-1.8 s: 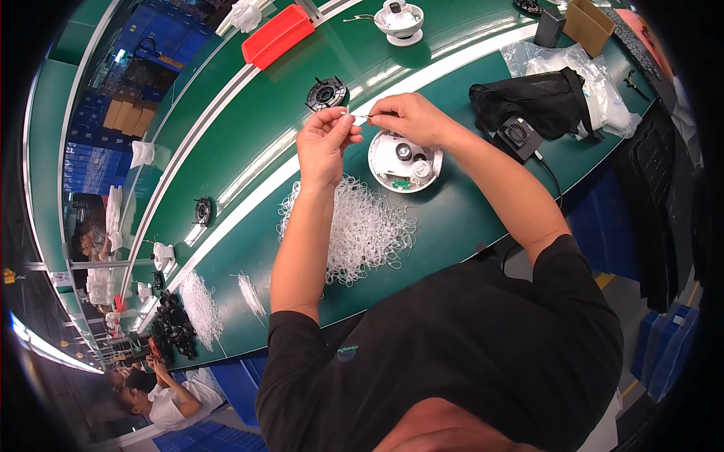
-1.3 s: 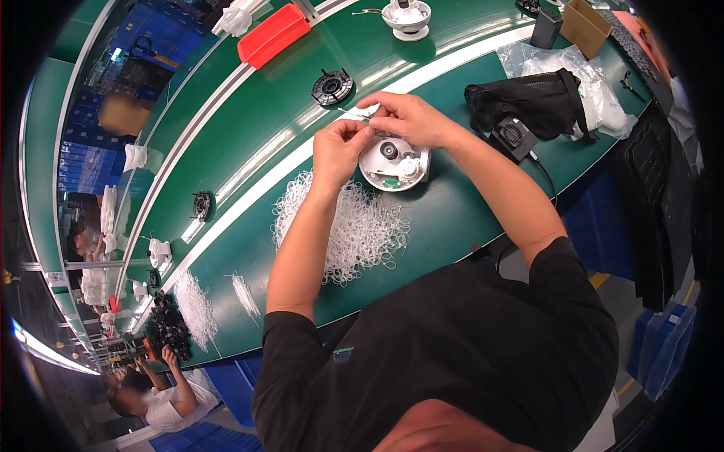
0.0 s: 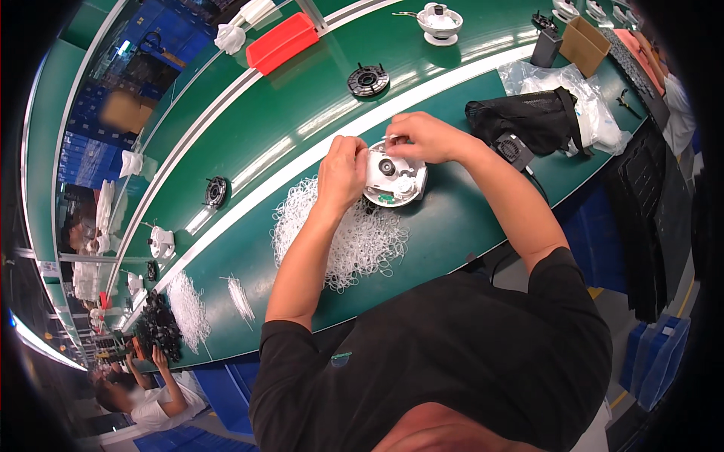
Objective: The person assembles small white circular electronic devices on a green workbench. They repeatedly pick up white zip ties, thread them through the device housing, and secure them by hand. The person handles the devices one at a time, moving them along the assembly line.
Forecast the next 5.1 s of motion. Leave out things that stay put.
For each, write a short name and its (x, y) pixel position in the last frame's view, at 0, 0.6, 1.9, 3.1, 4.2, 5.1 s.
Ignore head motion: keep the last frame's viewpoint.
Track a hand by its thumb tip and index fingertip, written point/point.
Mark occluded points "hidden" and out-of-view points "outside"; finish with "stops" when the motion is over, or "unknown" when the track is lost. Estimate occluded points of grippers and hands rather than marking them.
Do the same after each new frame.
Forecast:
white round device housing: (394, 174) (296, 98) (464, 19) stops
white round device housing: (162, 242) (162, 242) (162, 242) (162, 242) (162, 242) (339, 161)
looped white zip tie: hidden hidden (399, 188) (369, 160) hidden hidden
left hand: (367, 151)/(361, 148) (289, 109)/(294, 109) (393, 187)/(390, 177) (372, 166)/(372, 164) (199, 207)/(206, 205) (327, 163)/(334, 156)
right hand: (395, 149)/(391, 142) (409, 116)/(406, 117) (406, 118)/(404, 118) (371, 156)/(372, 153) (424, 144)/(424, 141) (372, 132)/(368, 122)

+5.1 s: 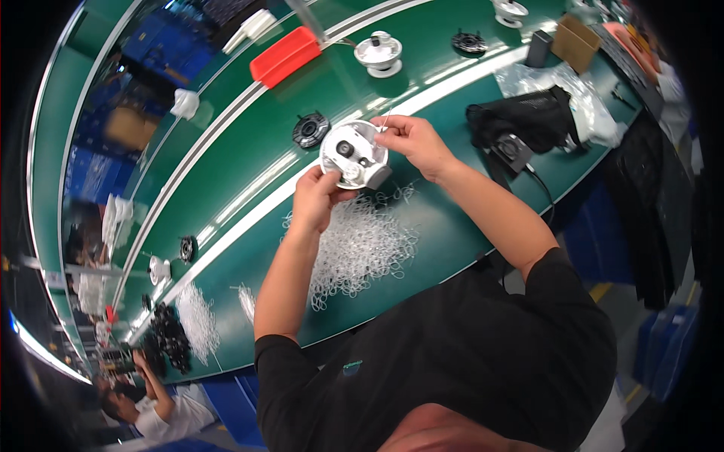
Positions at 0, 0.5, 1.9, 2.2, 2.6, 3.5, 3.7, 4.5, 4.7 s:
white round device housing: (353, 155) (443, 152) (439, 151) (438, 152) (436, 154) (385, 117) (321, 102) (326, 92) (326, 92)
left hand: (335, 171)/(342, 164) (417, 163)/(418, 164) (411, 129)/(405, 128) (410, 136)/(407, 135) (407, 142)/(407, 139) (357, 121)/(364, 127) (303, 115)/(309, 119) (407, 191)/(404, 182) (405, 192)/(404, 184)
right hand: (378, 138)/(373, 130) (436, 120)/(428, 115) (416, 128)/(411, 126) (420, 116)/(416, 117) (426, 132)/(426, 133) (436, 127)/(435, 121) (426, 131)/(427, 131) stops

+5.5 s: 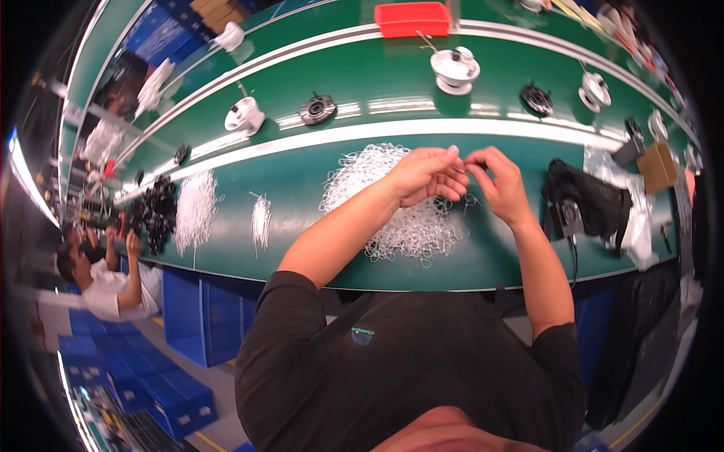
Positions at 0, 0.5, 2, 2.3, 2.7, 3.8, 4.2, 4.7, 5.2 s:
white round device housing: (243, 115) (243, 115) (503, 159) (518, 168) (510, 166) (508, 167) (509, 168) (506, 170) (502, 173)
looped white zip tie: (465, 166) (453, 167) hidden hidden (483, 115) (492, 134) (492, 133) (494, 134) hidden
left hand: (456, 156)/(462, 168) (441, 175)/(447, 175) (473, 161)/(474, 162) (479, 147)/(477, 149) (481, 119)/(480, 114) (491, 135)/(491, 132) (490, 130)/(492, 129) (494, 135)/(494, 134) (491, 145)/(485, 142)
right hand: (472, 166)/(472, 161) (461, 164)/(460, 160) (515, 138)/(513, 134) (514, 138)/(510, 138) (499, 135)/(494, 138) (497, 143)/(493, 144) (497, 141)/(492, 146) (499, 144)/(491, 142) (503, 138)/(501, 136)

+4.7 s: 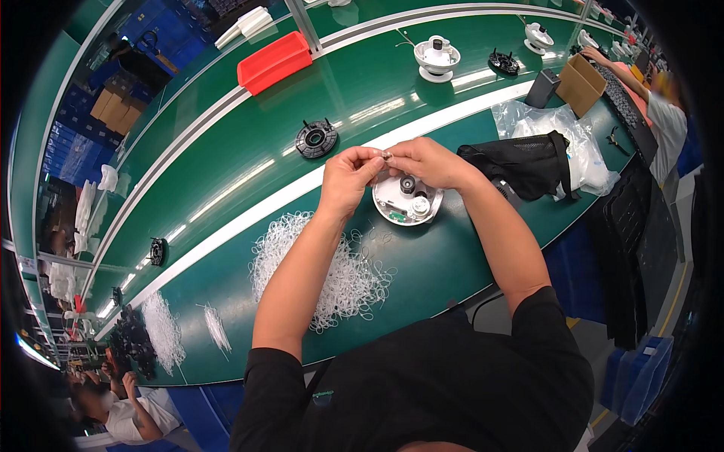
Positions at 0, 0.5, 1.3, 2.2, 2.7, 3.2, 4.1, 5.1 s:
white round device housing: (407, 194) (413, 197) (400, 208) (345, 166) (272, 127) (263, 140) (271, 176) (271, 176)
left hand: (384, 158)/(384, 155) (387, 167)/(381, 166) (397, 171)/(393, 165) (351, 148)/(354, 161) (283, 127)/(285, 133) (293, 133)/(294, 142) (228, 284)/(230, 286) (251, 273)/(252, 284)
right hand: (393, 164)/(385, 164) (396, 155)/(394, 151) (421, 159)/(416, 156) (448, 147)/(441, 138) (428, 161)/(424, 158) (422, 153)/(419, 154) (415, 160)/(413, 158) (419, 153)/(421, 151)

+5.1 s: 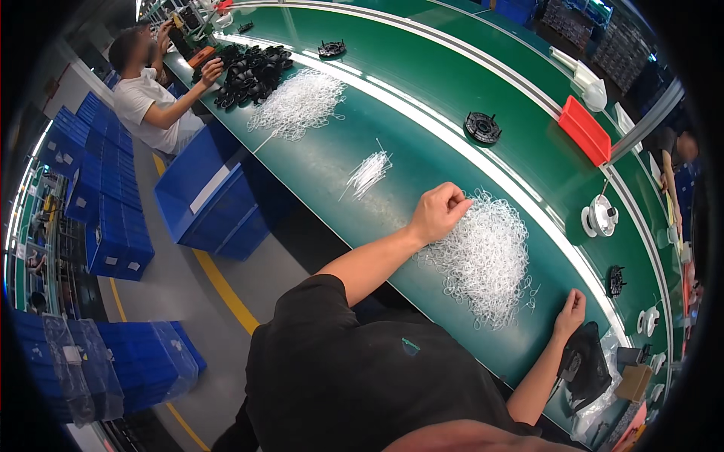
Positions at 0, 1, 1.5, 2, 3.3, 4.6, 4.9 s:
white zip tie: hidden hidden hidden hidden hidden (364, 126) (399, 125)
left hand: (468, 201)/(455, 205) (503, 339)/(458, 332) (378, 145)/(369, 144) (370, 132)/(357, 127) (369, 132)/(358, 135) (362, 111)/(361, 107) (394, 106)/(390, 96)

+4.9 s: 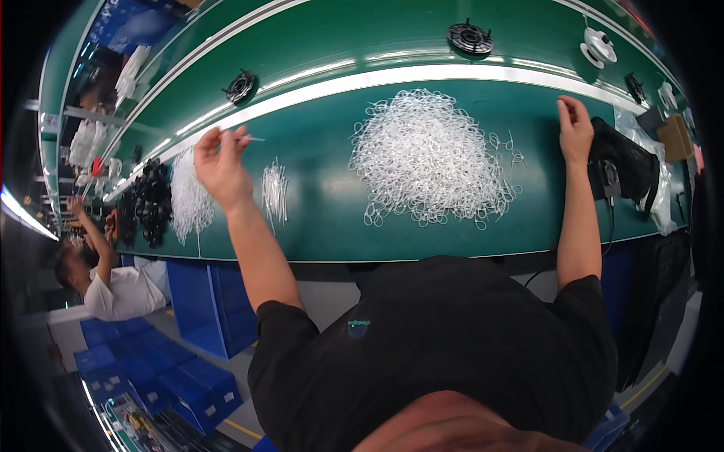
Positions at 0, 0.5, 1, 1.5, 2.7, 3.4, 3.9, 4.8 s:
white zip tie: (249, 139) (400, 125) (405, 134) (418, 129) (418, 129) hidden hidden hidden
white zip tie: hidden hidden hidden hidden hidden hidden (279, 161) (361, 122)
left hand: (229, 133)/(220, 128) (391, 114)/(376, 99) (398, 123)/(390, 118) (416, 133)/(415, 127) (412, 136)/(412, 130) (310, 141)/(303, 141) (282, 168)/(279, 168) (347, 113)/(350, 114)
right hand: (559, 102)/(559, 98) (406, 141)/(414, 128) (412, 142)/(413, 137) (428, 132)/(438, 109) (425, 135)/(424, 129) (423, 135)/(423, 128) (423, 137)/(422, 132) (415, 152)/(414, 139)

